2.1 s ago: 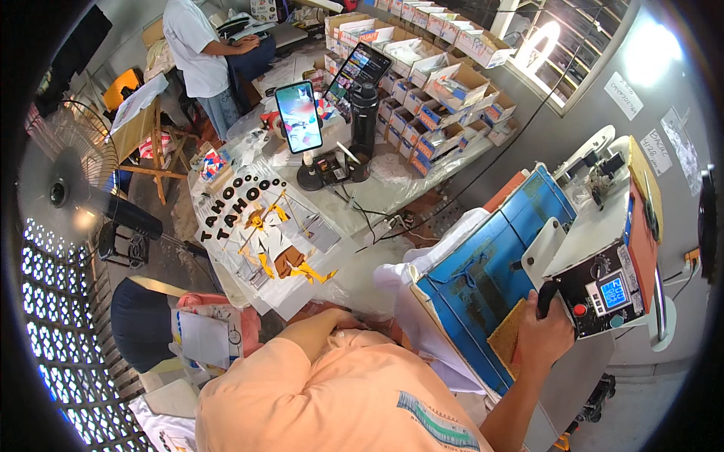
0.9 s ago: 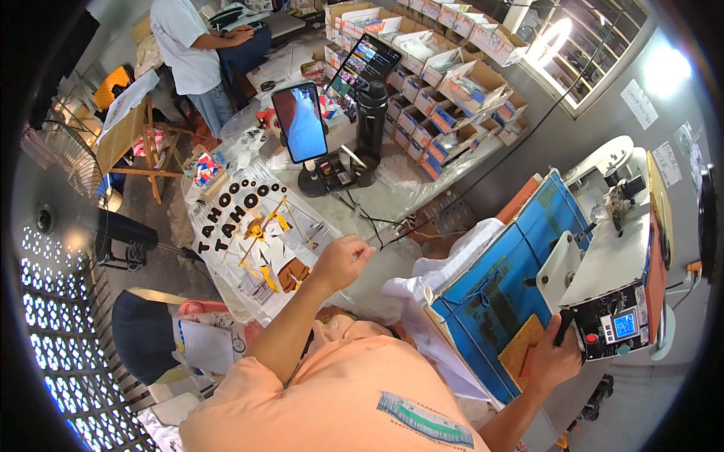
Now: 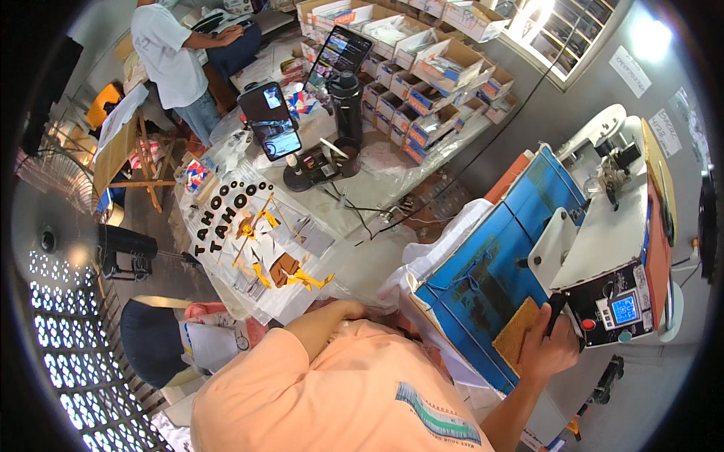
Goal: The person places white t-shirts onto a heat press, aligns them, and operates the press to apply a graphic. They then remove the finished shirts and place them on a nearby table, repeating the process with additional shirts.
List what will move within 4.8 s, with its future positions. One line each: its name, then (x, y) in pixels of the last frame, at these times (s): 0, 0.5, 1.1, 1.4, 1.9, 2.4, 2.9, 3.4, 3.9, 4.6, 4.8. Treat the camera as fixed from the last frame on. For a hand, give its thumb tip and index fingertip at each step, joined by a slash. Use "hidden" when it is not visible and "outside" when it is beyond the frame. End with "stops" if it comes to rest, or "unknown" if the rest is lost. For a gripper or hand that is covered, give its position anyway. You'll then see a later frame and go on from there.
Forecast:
heat press head with blue platen: (557, 254) (569, 258) (604, 326) (613, 339) (619, 348) (611, 360) (626, 362) stops
white t-shirt: (413, 277) (413, 277) (413, 277) (489, 295) (489, 290) (528, 309) (495, 294) (478, 295) (493, 301) (521, 338) (511, 339)
small red square pad: hidden hidden hidden hidden hidden (583, 392) (579, 413) stops
left hand: (365, 319)/(364, 318) (363, 320)/(359, 322) (384, 243)/(384, 243) (509, 231)/(515, 226) (523, 227)/(523, 226) (598, 348)/(598, 345) (477, 202)/(479, 197) (482, 214)/(481, 206) (469, 199)/(474, 187) (439, 196)/(440, 192) (420, 205)/(417, 202)
right hand: (548, 304)/(554, 325) (558, 315)/(559, 340) (590, 381)/(587, 382) (602, 389)/(598, 392) (599, 394)/(599, 395) (601, 394)/(599, 396) (579, 330)/(579, 330) (571, 328)/(569, 331) (574, 395)/(574, 400) (550, 403)/(555, 399) (543, 413)/(547, 408)

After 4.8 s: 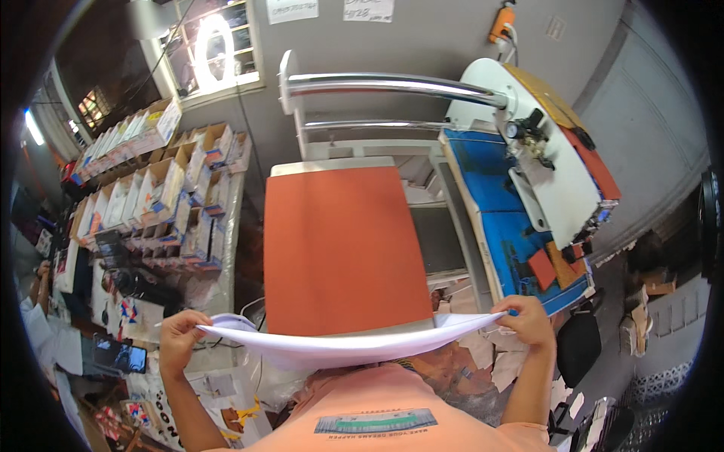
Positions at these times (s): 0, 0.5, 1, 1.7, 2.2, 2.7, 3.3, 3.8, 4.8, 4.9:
white t-shirt: (351, 345) (329, 246) (337, 246) (339, 259) (342, 271) (345, 273) (342, 249) (339, 256) (339, 257) (335, 261)
left hand: (206, 328)/(204, 328) (220, 162)/(218, 162) (256, 159)/(251, 150) (240, 335)/(246, 333) (243, 333)/(249, 330) (246, 334)/(252, 335) (249, 210)/(277, 210) (234, 206)/(237, 203) (256, 340)/(264, 340) (256, 340)/(262, 340)
right hand: (497, 321)/(495, 314) (455, 140)/(457, 146) (400, 141)/(406, 136) (466, 310)/(460, 308) (462, 311)/(457, 309) (456, 309)/(448, 308) (420, 200)/(402, 209) (440, 197)/(434, 198) (449, 305)/(438, 306) (451, 301)/(441, 301)

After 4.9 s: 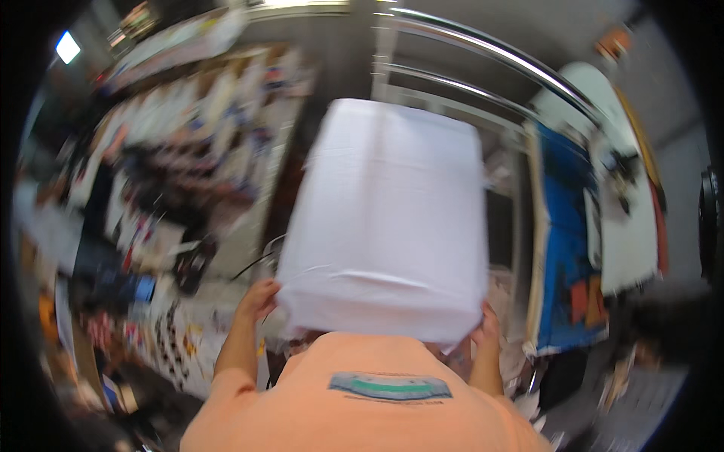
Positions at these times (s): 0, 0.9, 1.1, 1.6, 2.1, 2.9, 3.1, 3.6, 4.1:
clear transfer film for TAHOOO graphic: (198, 339) (191, 355) (186, 365) (293, 302) (402, 217) stops
left hand: (279, 282)/(285, 282) (233, 332)/(227, 327) (194, 351)/(189, 344) (336, 371)/(321, 347) (349, 275)/(351, 255) (338, 272)/(339, 255) stops
right hand: (484, 299)/(474, 295) (414, 250)/(414, 248) (343, 281)/(344, 280) (360, 284)/(348, 271) (469, 264)/(480, 254) (444, 291)/(452, 277) stops

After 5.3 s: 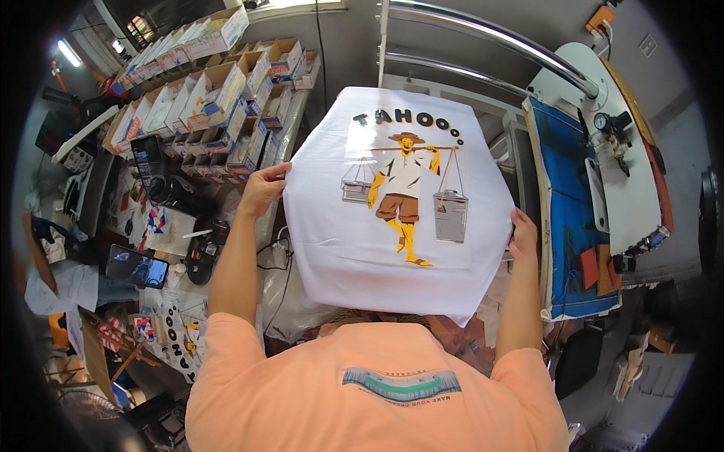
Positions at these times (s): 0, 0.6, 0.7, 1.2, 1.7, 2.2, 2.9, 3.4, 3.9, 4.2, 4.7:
heat press head with blue platen: (597, 194) (597, 194) (597, 194) (597, 194) (599, 201) (561, 188) (419, 165) (414, 170) stops
left hand: (286, 183)/(290, 166) (339, 246)/(339, 239) (339, 246)/(339, 239) (342, 242)/(341, 235) (342, 241)/(342, 235) (343, 238)/(341, 231) (287, 311)/(284, 308) (308, 407)/(305, 406) outside outside outside
right hand: (513, 210)/(510, 206) (454, 267)/(462, 256) (454, 267)/(461, 255) (459, 262)/(466, 251) (614, 253)/(622, 257) (577, 250)/(587, 247) (429, 235)/(505, 195) (464, 277)/(512, 226) unknown

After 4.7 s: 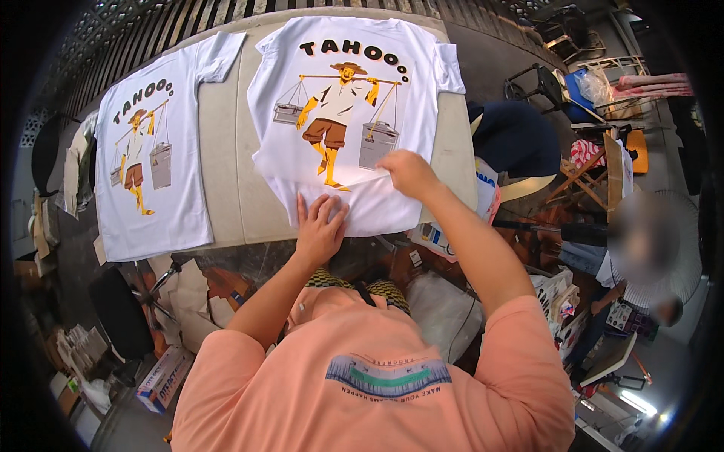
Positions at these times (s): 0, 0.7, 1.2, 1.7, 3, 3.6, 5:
white t-shirt with TAHOOO print: (348, 122) (348, 122) (343, 139) (321, 132) (388, 396) outside outside
translucent transfer backing film: (342, 119) (336, 121) (537, 112) (419, 346) hidden hidden hidden
left hand: (342, 225)/(345, 208) (320, 206)/(315, 178) (312, 233)/(306, 203) (281, 70)/(274, 66) (398, 403)/(408, 395) outside outside
right hand: (391, 169)/(380, 166) (400, 81)/(397, 78) (573, 199)/(575, 196) (361, 386)/(362, 384) (347, 400)/(356, 399) outside outside

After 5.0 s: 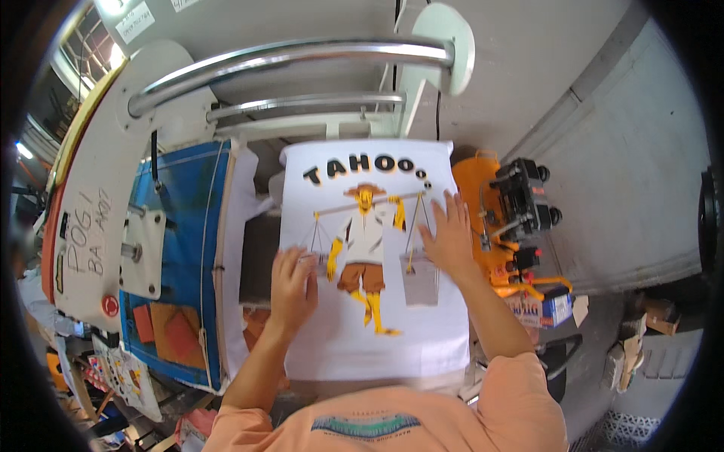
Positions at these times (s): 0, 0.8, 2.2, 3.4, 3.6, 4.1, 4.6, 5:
heat press head with blue platen: (138, 243) (138, 243) (286, 286) (181, 403) stops
white t-shirt: (240, 254) (240, 254) (240, 254) (120, 321) (102, 427) outside outside outside
clear transfer film for TAHOOO graphic: hidden hidden (176, 261) (77, 358) outside hidden outside outside
white t-shirt with TAHOOO print: (371, 258) (373, 286) (373, 286) hidden hidden hidden hidden hidden
left hand: (312, 274)/(313, 257) (155, 352)/(139, 340) (147, 344)/(144, 338) (105, 404)/(106, 394) unknown
right hand: (420, 227)/(435, 198) (416, 384)/(430, 370) (499, 347)/(536, 329) (47, 321)/(42, 271) unknown

